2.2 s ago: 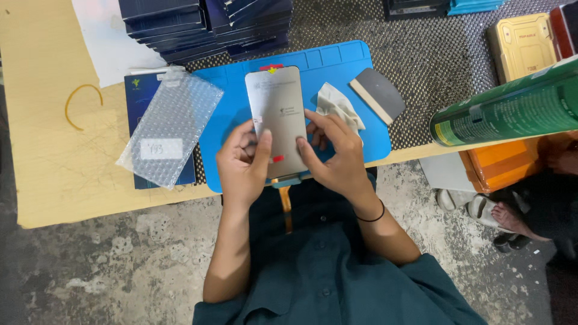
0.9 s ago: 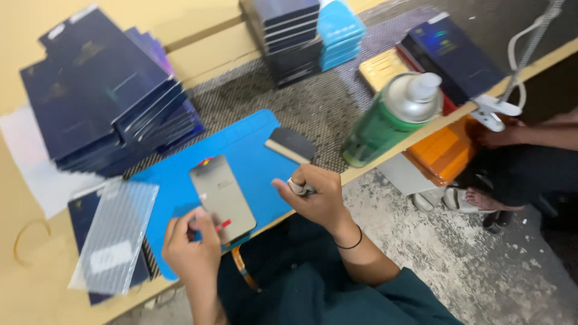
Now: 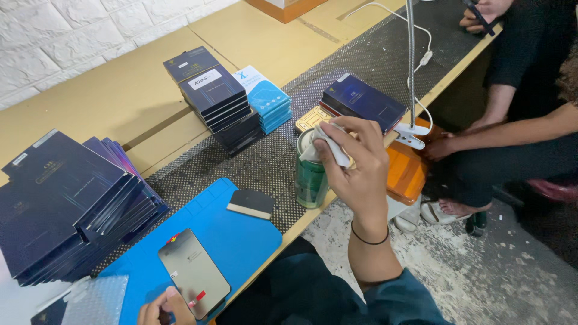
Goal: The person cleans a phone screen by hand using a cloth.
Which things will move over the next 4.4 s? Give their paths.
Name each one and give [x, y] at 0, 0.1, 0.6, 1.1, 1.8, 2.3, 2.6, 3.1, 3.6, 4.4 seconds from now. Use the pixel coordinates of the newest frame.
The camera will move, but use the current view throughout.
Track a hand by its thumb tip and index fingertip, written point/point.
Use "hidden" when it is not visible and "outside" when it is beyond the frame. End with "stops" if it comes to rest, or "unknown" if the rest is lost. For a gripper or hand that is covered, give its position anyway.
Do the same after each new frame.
silver phone screen panel: [194, 274] [194, 274] [194, 274] [194, 274] [189, 279] [183, 281] stops
white cleaning cloth: [327, 146] [327, 146] [322, 150] [260, 216] [202, 278] [177, 302] [177, 306] [169, 310] [168, 310] [206, 295]
left hand: [169, 289]/[169, 296] [169, 289]/[169, 297] [170, 291]/[178, 316] [157, 311]/outside [157, 323]/[165, 301] [156, 323]/[161, 310] outside/[149, 316] outside/[148, 321] outside outside

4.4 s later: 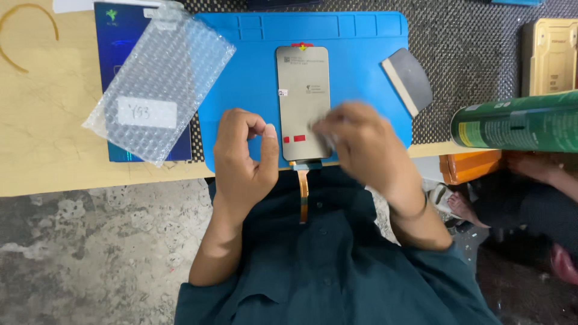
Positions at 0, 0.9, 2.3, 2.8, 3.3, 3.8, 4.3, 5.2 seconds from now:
white cleaning cloth: [326, 137] [289, 147] [312, 106] [319, 115] [325, 60] [292, 53] [300, 60] [311, 106]
left hand: [268, 127]/[263, 138] [269, 125]/[264, 137] [273, 125]/[273, 145] [275, 124]/[275, 145] [278, 125]/[276, 146] [284, 123]/[280, 143] [285, 123]/[281, 141] [281, 125]/[278, 146]
right hand: [333, 126]/[316, 130] [308, 152]/[286, 151] [314, 102]/[293, 106] [336, 107]/[314, 113] [336, 60]/[313, 62] [310, 58]/[282, 65] [316, 73]/[297, 66] [313, 99]/[306, 106]

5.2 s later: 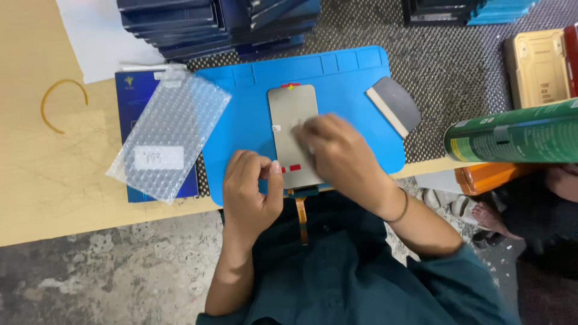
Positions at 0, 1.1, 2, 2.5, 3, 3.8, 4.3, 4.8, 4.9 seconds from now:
silver phone screen panel: [296, 135] [299, 136] [295, 129] [290, 116] stops
white cleaning cloth: [303, 141] [287, 98] [309, 136] [275, 151] [305, 106] [280, 104] [303, 110] [309, 162] [316, 161]
left hand: [275, 162]/[275, 180] [278, 165]/[275, 182] [276, 160]/[274, 174] [272, 152]/[269, 170] [271, 152]/[270, 167] [271, 152]/[270, 170] [269, 162]/[268, 177] stops
right hand: [304, 135]/[299, 141] [294, 102]/[278, 105] [319, 142]/[303, 143] [286, 153]/[273, 153] [315, 123]/[301, 118] [288, 116]/[278, 105] [317, 124]/[299, 116] [314, 174]/[302, 167] [318, 177]/[308, 171]

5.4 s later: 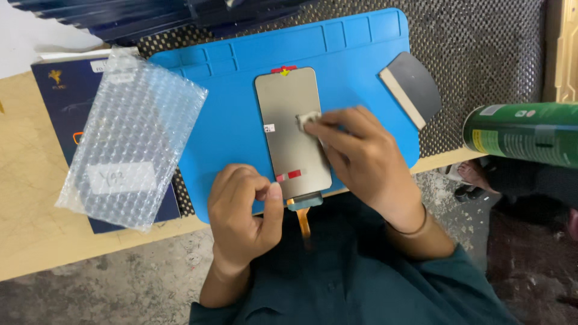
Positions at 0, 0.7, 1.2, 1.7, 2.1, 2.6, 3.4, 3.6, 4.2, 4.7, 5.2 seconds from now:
silver phone screen panel: [294, 134] [300, 143] [297, 143] [293, 137] [291, 137] [290, 132] [289, 135] [291, 134] [302, 150] [299, 148] [310, 160]
white cleaning cloth: [309, 121] [342, 205] [343, 185] [348, 171] [314, 157] [313, 169] [303, 142] [315, 175] [386, 166] [441, 147] [441, 147]
left hand: [274, 186]/[268, 199] [278, 187]/[270, 208] [276, 187]/[269, 205] [275, 187]/[269, 200] [273, 187]/[269, 200] [272, 186]/[268, 200] [272, 186]/[267, 203] [273, 186]/[267, 203] [277, 192]/[272, 206] [289, 189]/[267, 162] [313, 190]/[276, 157]
right hand: [326, 147]/[308, 134] [351, 203]/[339, 204] [318, 208]/[325, 167] [340, 173]/[370, 177] [324, 172]/[316, 157] [316, 174]/[314, 171] [323, 149]/[302, 143] [335, 187]/[311, 181] [387, 155]/[371, 153] [296, 111]/[312, 76] [306, 116]/[330, 90]

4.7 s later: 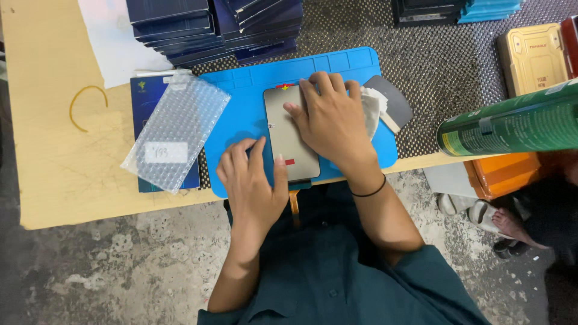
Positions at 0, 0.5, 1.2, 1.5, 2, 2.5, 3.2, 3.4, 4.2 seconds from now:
silver phone screen panel: [291, 134] [296, 138] [299, 133] [322, 126] [395, 83] [418, 97] [336, 117] [323, 121] [303, 137]
clear bubble wrap sleeve: [177, 132] [177, 132] [177, 132] [184, 117] [271, 159] [269, 157] [285, 147] [280, 143] [298, 130]
left hand: [279, 157]/[267, 142] [298, 162]/[272, 136] [277, 165]/[252, 139] [227, 134]/[154, 94] [300, 180]/[257, 145] [304, 168]/[270, 144] [314, 155]/[277, 124] [318, 150]/[276, 112] [335, 153]/[278, 100]
right hand: [290, 107]/[303, 86] [291, 101]/[312, 90] [310, 154]/[302, 137] [327, 152]/[337, 102] [380, 123]/[424, 86] [383, 137]/[457, 98] [377, 124]/[419, 76] [363, 125]/[397, 78] [328, 131]/[339, 101]

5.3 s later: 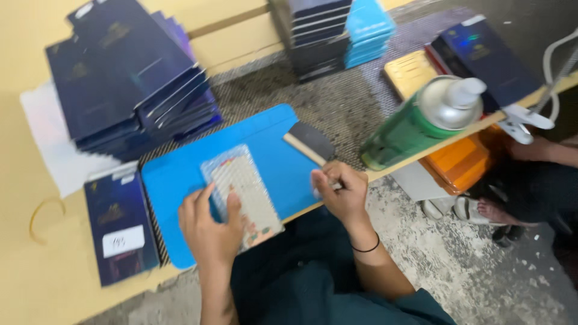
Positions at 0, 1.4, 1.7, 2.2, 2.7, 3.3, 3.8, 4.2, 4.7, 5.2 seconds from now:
silver phone screen panel: [245, 200] [243, 197] [243, 198] [244, 195] [230, 202] [222, 204] [226, 202] [232, 200] stops
white cleaning cloth: [325, 187] [463, 101] [451, 105] [441, 151] [245, 204] [238, 219] [239, 235] [224, 237] [238, 242] [230, 246]
clear bubble wrap sleeve: [242, 198] [242, 194] [241, 196] [241, 193] [225, 199] [217, 201] [222, 199] [227, 198] stops
left hand: [235, 196]/[215, 184] [235, 189]/[214, 182] [234, 190]/[214, 183] [232, 194]/[216, 184] [210, 209]/[208, 194] [205, 212]/[205, 197] [198, 214]/[202, 194] [201, 215]/[205, 192] [200, 213]/[211, 192] [212, 209]/[217, 187]
right hand: [308, 171]/[330, 189] [478, 74]/[471, 75] [470, 80]/[466, 77] [439, 152]/[439, 140] [246, 222]/[243, 217] [236, 212]/[242, 216] [244, 222]/[238, 232] [224, 233]/[230, 236] [242, 237]/[244, 239] [243, 241]/[238, 246]

